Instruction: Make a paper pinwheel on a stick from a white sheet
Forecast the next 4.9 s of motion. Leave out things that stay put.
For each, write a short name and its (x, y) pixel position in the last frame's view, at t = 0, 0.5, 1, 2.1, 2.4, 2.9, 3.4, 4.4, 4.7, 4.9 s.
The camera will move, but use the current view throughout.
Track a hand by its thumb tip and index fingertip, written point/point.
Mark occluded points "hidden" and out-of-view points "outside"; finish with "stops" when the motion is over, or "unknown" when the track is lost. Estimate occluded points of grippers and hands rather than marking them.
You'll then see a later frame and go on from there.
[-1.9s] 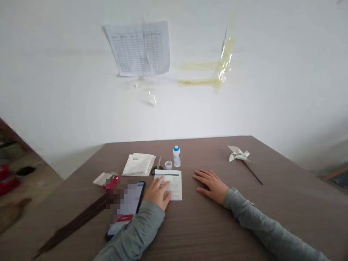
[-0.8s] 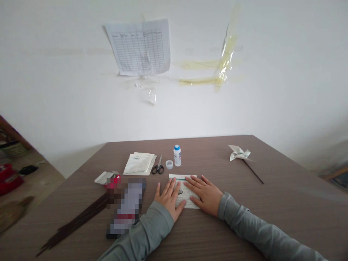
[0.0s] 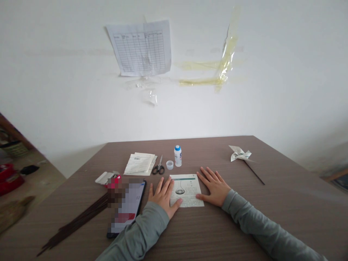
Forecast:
white printed square paper sheet: (186, 191) (186, 189) (186, 191) (187, 189) (187, 189) (187, 190) (187, 186) (187, 182) stops
left hand: (173, 198)/(174, 181) (180, 197)/(182, 183) (179, 198)/(180, 180) (171, 194)/(178, 184) (173, 195)/(180, 189) (181, 206)/(182, 188) (181, 196)/(180, 189) (170, 188)/(178, 180) (171, 188)/(180, 185) (170, 188)/(180, 186)
right hand: (194, 196)/(194, 173) (190, 193)/(181, 184) (193, 195)/(184, 179) (199, 186)/(195, 182) (200, 194)/(189, 190) (198, 197)/(191, 189) (198, 193)/(192, 189) (199, 182)/(194, 181) (199, 183)/(193, 184) (199, 185)/(193, 184)

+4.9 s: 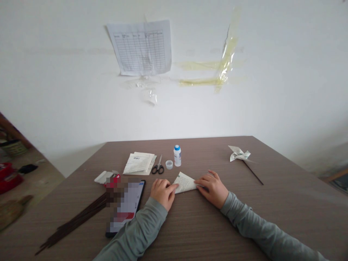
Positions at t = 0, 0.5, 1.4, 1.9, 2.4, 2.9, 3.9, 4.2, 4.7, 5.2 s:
left hand: (169, 188)/(178, 186) (169, 188)/(177, 186) (173, 189)/(180, 183) (174, 188)/(180, 183) (173, 188)/(180, 183) (173, 189)/(180, 183) (177, 188)/(183, 180) (179, 189)/(183, 181) (180, 190)/(183, 181) (180, 192)/(182, 181)
right hand: (197, 185)/(191, 184) (197, 185)/(191, 185) (197, 184)/(191, 182) (197, 184)/(192, 185) (197, 184)/(191, 185) (197, 184)/(191, 185) (196, 185)/(192, 185) (193, 186)/(193, 184) (187, 188)/(194, 184) (194, 188)/(196, 178)

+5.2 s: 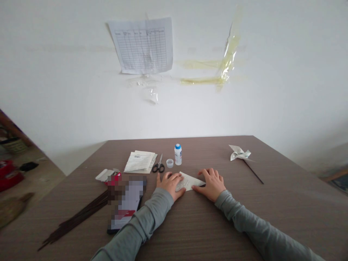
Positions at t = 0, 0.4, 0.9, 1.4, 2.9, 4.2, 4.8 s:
left hand: (181, 190)/(183, 179) (181, 190)/(183, 179) (181, 190)/(183, 178) (181, 190)/(183, 179) (184, 190)/(184, 178) (167, 193)/(175, 183) (163, 194)/(175, 182)
right hand: (195, 186)/(197, 176) (200, 186)/(199, 174) (209, 186)/(199, 173) (204, 184)/(199, 174) (190, 188)/(188, 176) (189, 187)/(185, 179) (190, 187)/(186, 178)

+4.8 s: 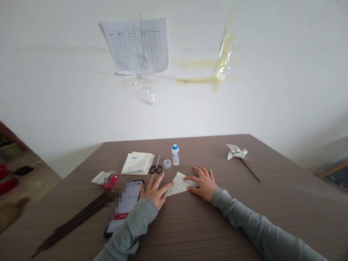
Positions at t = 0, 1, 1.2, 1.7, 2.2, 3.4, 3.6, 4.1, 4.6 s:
left hand: (159, 196)/(172, 183) (172, 189)/(177, 176) (176, 189)/(178, 178) (176, 190)/(177, 180) (176, 191)/(177, 179) (179, 189)/(178, 179) (181, 189)/(178, 179) (178, 191)/(177, 177) (170, 193)/(175, 180)
right hand: (187, 188)/(182, 179) (187, 189)/(184, 179) (187, 188)/(184, 180) (185, 190)/(184, 179) (194, 189)/(188, 180) (190, 186)/(191, 181) (187, 188)/(192, 182) (188, 189)/(188, 180) (194, 190)/(189, 179)

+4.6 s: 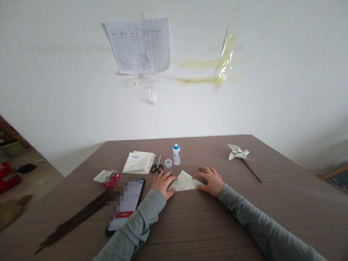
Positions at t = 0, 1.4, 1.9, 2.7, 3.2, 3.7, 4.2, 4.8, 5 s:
white printed square paper sheet: (185, 182) (185, 183) (184, 182) (184, 182) (184, 183) (185, 185) (186, 188) (188, 188) (188, 190)
left hand: (171, 192)/(176, 179) (161, 192)/(171, 184) (170, 188)/(173, 179) (171, 189)/(175, 181) (172, 191)/(176, 180) (174, 187)/(179, 180) (175, 186)/(180, 178) stops
right hand: (196, 189)/(191, 179) (209, 189)/(194, 180) (195, 185)/(192, 177) (194, 186)/(191, 179) (196, 184)/(193, 180) (195, 182)/(194, 181) stops

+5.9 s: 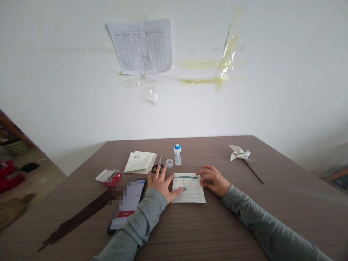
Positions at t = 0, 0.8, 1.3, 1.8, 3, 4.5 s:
white printed square paper sheet: (188, 188) (189, 189) (189, 188) (189, 188) (188, 187) (186, 180)
left hand: (180, 189)/(174, 174) (181, 194)/(184, 181) (181, 194)/(183, 181) (182, 198)/(183, 185) (183, 202)/(182, 186) (177, 186)/(177, 188)
right hand: (198, 184)/(201, 186) (196, 183)/(192, 182) (198, 186)/(191, 181) (195, 188)/(190, 185) (196, 202)/(191, 188) (194, 189)/(195, 185)

